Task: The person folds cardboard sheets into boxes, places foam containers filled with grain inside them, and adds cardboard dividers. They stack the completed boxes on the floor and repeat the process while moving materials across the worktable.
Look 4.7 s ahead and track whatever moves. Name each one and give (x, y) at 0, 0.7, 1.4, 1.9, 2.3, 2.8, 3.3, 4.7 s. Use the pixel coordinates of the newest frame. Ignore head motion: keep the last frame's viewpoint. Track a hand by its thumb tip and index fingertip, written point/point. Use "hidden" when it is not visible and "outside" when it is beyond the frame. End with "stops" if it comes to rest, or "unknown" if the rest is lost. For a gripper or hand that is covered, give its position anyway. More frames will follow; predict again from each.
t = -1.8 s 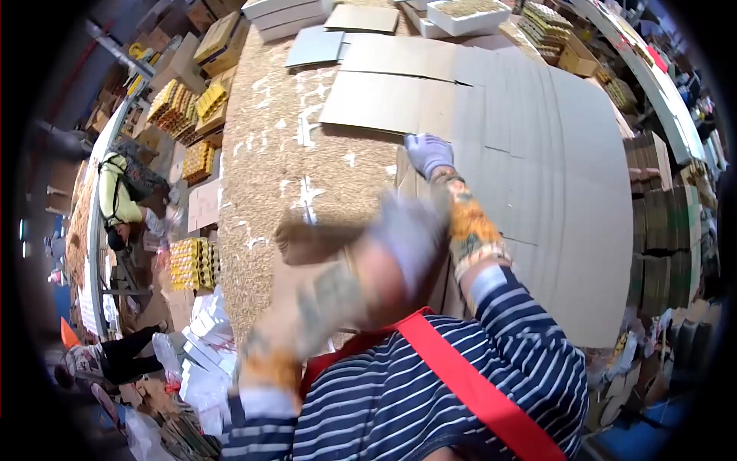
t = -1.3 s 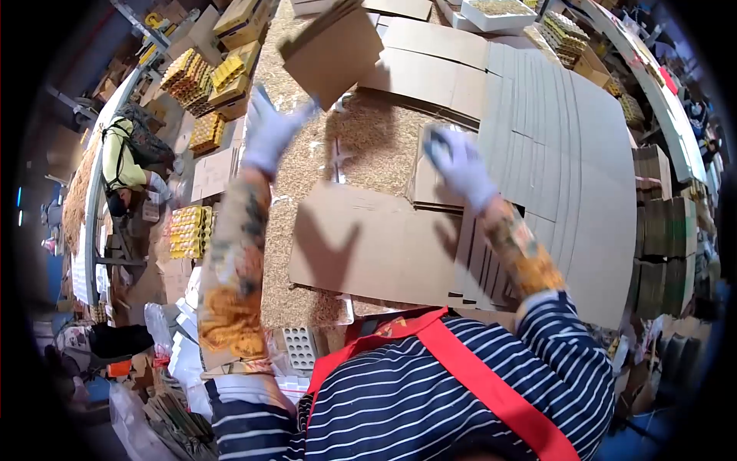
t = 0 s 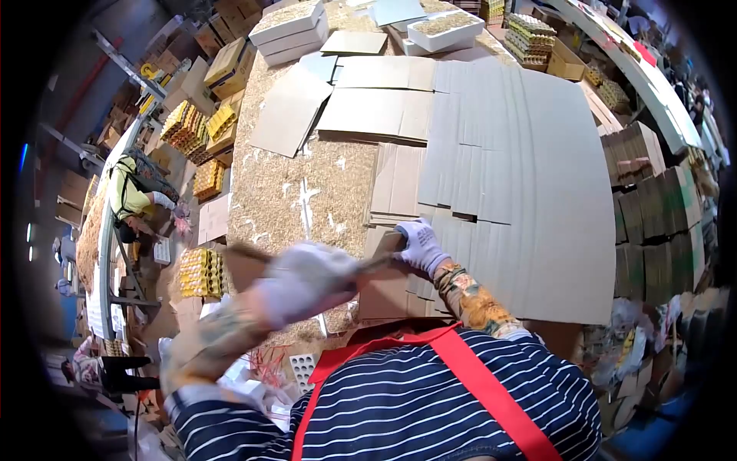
bundle of cut cardboard panels: (294, 271) (297, 151) stops
bundle of cut cardboard panels: (380, 73) (380, 73) (446, 37) (387, 40) (380, 45) (392, 61) (394, 47) (322, 17)
bundle of cut cardboard panels: (366, 113) (366, 108) (437, 89) (363, 86) (368, 106) (368, 106) (368, 106) (356, 119)
left hand: (347, 291)/(347, 266) (346, 130)/(347, 132) (434, 106)/(425, 79) (351, 90)/(351, 86) (312, 56)/(324, 71) (406, 68)/(404, 51) (409, 53)/(407, 37) (359, 104)/(370, 85)
right hand: (389, 255)/(396, 230) (416, 104)/(428, 81) (434, 98)/(449, 81) (434, 97)/(450, 82) (423, 66)/(439, 70) (416, 68)/(428, 57) (425, 62)/(436, 53) (383, 107)/(385, 68)

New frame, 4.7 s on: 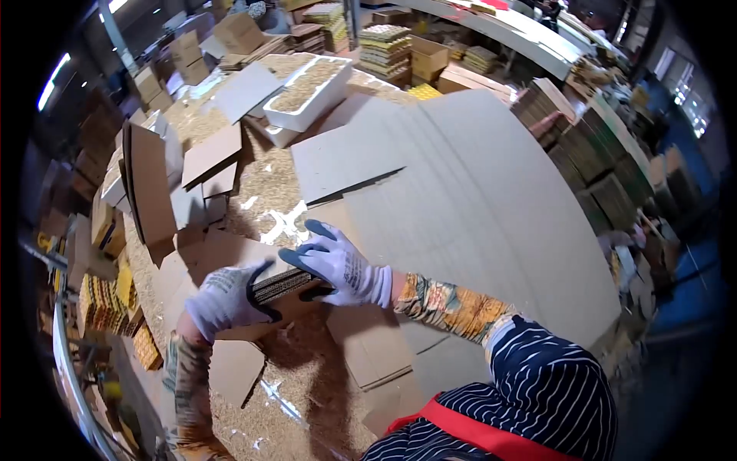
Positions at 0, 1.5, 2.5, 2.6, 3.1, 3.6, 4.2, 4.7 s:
bundle of cut cardboard panels: (150, 184) (236, 247) stops
stack of large cardboard sheets: (472, 219) (481, 263) (503, 265) (479, 265) (523, 161) (628, 107) (638, 140) (631, 159)
bundle of flapped cardboard offcuts: hidden hidden hidden hidden (639, 262) (682, 209) (675, 201) (680, 214)
left hand: (278, 314)/(270, 267) (481, 397)/(468, 376) (593, 287)/(578, 255) (591, 276)/(575, 246) (637, 213)/(630, 180) (685, 170)/(686, 149) (674, 173)/(669, 161) (665, 169)/(666, 162)
right hand: (309, 296)/(282, 246) (598, 267)/(583, 267) (641, 241)/(616, 248) (633, 242)/(610, 243) (647, 251)/(625, 252) (684, 233)/(673, 229) (693, 217)/(686, 217) (694, 227)/(687, 228)

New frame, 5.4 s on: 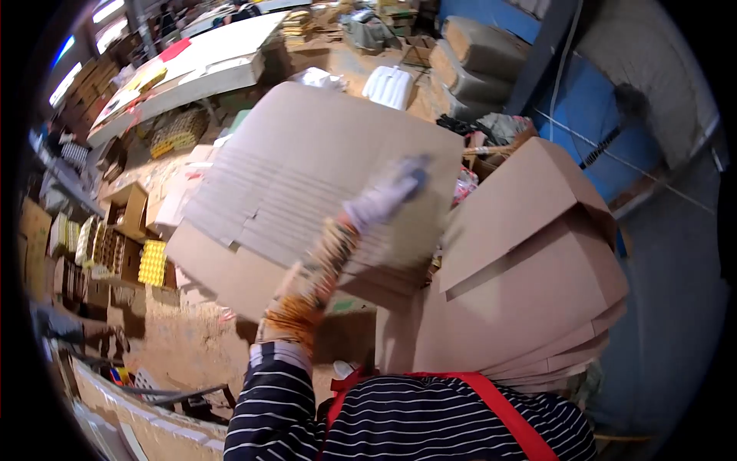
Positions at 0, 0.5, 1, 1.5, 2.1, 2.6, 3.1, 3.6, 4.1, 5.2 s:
stack of large cardboard sheets: (317, 190) (290, 225) stops
bundle of flapped cardboard offcuts: (524, 277) (453, 383) outside outside hidden hidden outside outside hidden hidden
left hand: (415, 187)/(427, 166) (422, 437)/(381, 416) outside outside outside unknown
right hand: (541, 278)/(516, 280) (385, 352)/(365, 353) outside outside unknown

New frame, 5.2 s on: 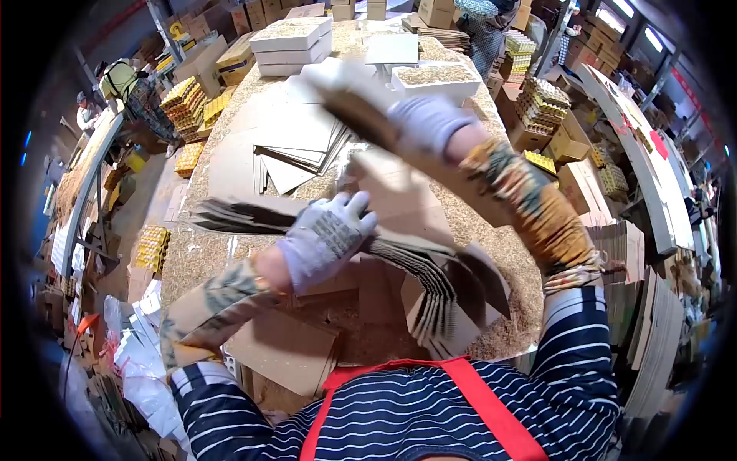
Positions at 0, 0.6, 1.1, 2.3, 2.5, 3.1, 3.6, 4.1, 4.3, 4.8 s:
bundle of flapped cardboard offcuts: (363, 248) (400, 238) (382, 251) (345, 265) stops
gray cut cardboard panels: (386, 127) (361, 158) stops
small stack of brown cardboard squares: (282, 349) (282, 349) (282, 349) (282, 349) (280, 339) (274, 283) hidden hidden hidden hidden
gray cardboard squares: hidden (477, 321) (477, 321) (477, 321) (482, 295) hidden hidden hidden hidden hidden
small brown cardboard piece: (263, 460) (263, 460) (263, 460) (263, 460) (263, 460) (263, 460) (263, 460) (263, 460) (263, 460) (236, 457)
notched brown cardboard piece: (234, 430) (234, 430) (234, 430) (234, 430) (234, 430) (234, 430) (234, 430) (234, 430) (234, 430) (221, 437)
left hand: (356, 241)/(370, 217) (377, 240)/(392, 209) (301, 253)/(326, 216) (265, 337)/(237, 344) (291, 360)/(274, 352) (245, 304)/(227, 293) (332, 446)/(313, 444) outside outside (229, 456)/(229, 456)
right hand: (404, 133)/(408, 131) (459, 247)/(459, 191) (475, 264)/(443, 229) (444, 256)/(470, 225) (496, 301)/(530, 289) (469, 217)/(469, 193) (265, 281)/(234, 261) (225, 419)/(213, 403) (230, 425)/(220, 407) (218, 416)/(219, 414)

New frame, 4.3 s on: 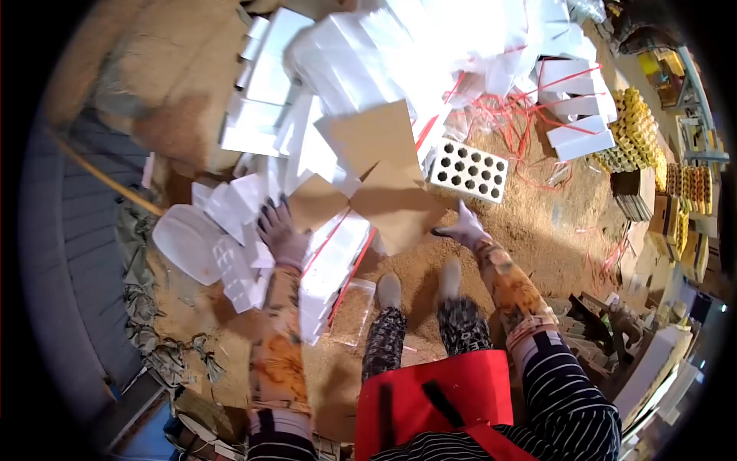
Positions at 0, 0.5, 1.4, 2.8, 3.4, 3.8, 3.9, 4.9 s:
small brown cardboard piece: (316, 202) (342, 230) (291, 75) hidden hidden hidden hidden hidden
notched brown cardboard piece: (383, 173) (380, 155) (324, 35) hidden hidden hidden hidden hidden
left hand: (309, 231)/(281, 196) (347, 219)/(345, 212) (280, 82)/(277, 86) unknown
right hand: (434, 234)/(462, 199) (452, 198)/(449, 192) outside unknown

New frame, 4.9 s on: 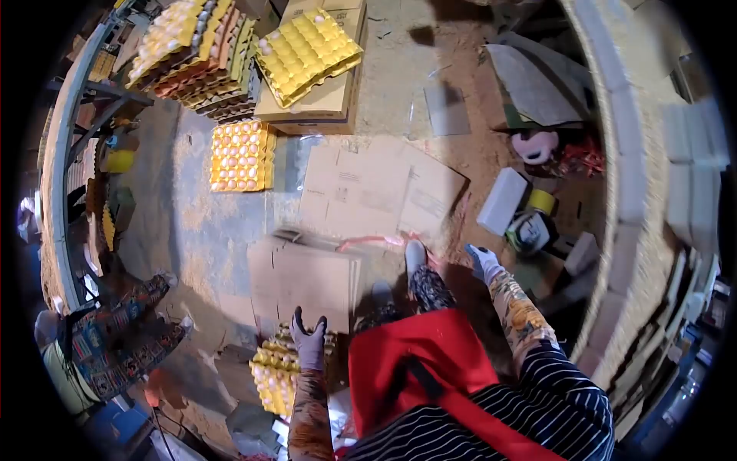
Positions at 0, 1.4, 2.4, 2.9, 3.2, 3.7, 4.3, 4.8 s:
flattened printed cardboard box: (386, 190) (336, 246) (267, 276) (267, 276) (267, 276) (267, 276) (267, 276) hidden
flattened printed cardboard box: hidden (356, 188) (356, 188) (339, 191) (347, 184) (343, 189) (351, 205) (269, 297)
gray cardboard divider sheet: (446, 111) (446, 111) (446, 111) (443, 121) (435, 145) (443, 164) (453, 133) (436, 127)
left hand: (321, 317)/(298, 305) (302, 287)/(303, 285) (376, 184)/(374, 162) (367, 204)/(365, 197) (373, 182)/(377, 171) (376, 191)/(378, 191) (383, 245)/(388, 232) (308, 331)/(300, 320)
right hand: (464, 244)/(468, 248) (371, 205)/(363, 184) (396, 171)/(400, 166) (441, 133)/(459, 125) (446, 159)/(449, 154) (456, 187)/(456, 181) (469, 155)/(472, 153) (448, 171)/(452, 160)

